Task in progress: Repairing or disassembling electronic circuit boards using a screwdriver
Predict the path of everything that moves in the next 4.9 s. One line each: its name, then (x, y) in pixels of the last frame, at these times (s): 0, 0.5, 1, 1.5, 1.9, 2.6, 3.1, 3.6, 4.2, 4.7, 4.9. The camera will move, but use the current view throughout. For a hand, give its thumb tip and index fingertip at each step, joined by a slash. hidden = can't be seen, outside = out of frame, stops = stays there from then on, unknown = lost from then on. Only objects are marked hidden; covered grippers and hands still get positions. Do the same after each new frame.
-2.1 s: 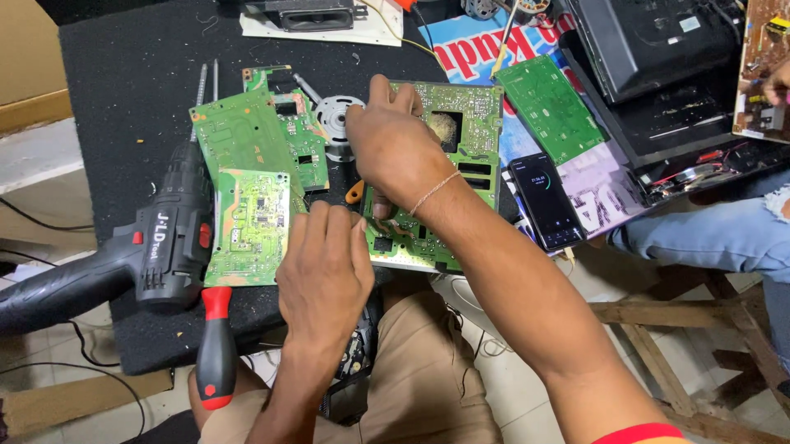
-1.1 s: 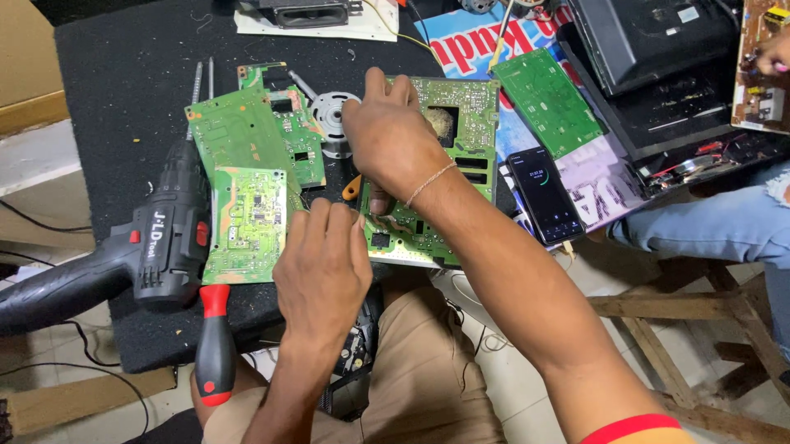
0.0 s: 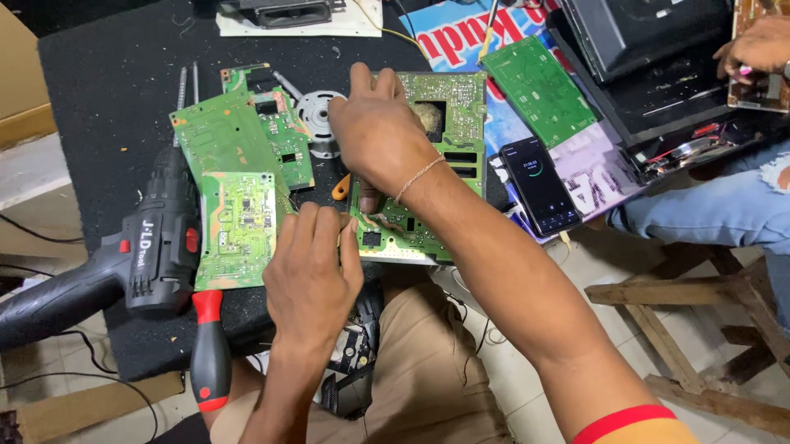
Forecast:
right hand: (378, 204)/(354, 132) (382, 213)/(353, 131) (382, 207)/(355, 130) (383, 205)/(353, 129) (376, 182)/(355, 127) (380, 190)/(354, 128) (377, 206)/(354, 126) (378, 200)/(354, 127) (375, 194)/(355, 126) (368, 142)/(354, 124) (371, 161)/(355, 127)

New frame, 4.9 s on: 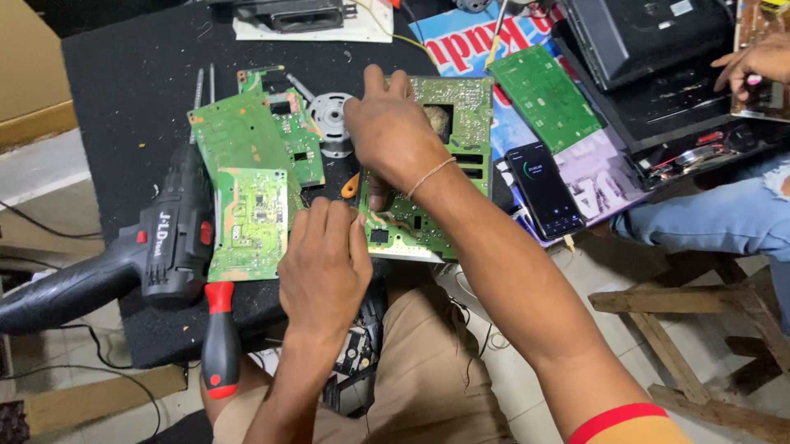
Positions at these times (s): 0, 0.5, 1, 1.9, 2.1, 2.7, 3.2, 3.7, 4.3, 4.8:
right hand: (379, 160)/(364, 127) (384, 175)/(369, 127) (382, 209)/(367, 128) (381, 208)/(369, 131) (383, 175)/(369, 128) (377, 209)/(370, 131) stops

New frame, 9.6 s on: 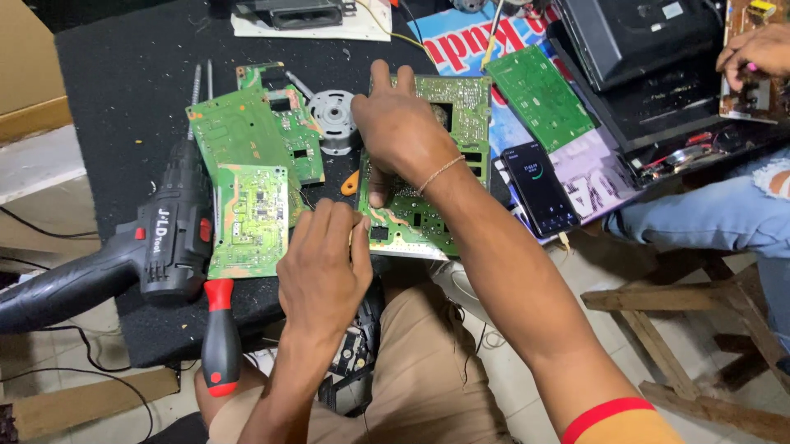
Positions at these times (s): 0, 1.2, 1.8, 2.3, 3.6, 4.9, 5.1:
left hand: (362, 219)/(350, 233) (360, 219)/(351, 230) (363, 218)/(354, 231) (364, 220)/(352, 233) (356, 211)/(345, 222) stops

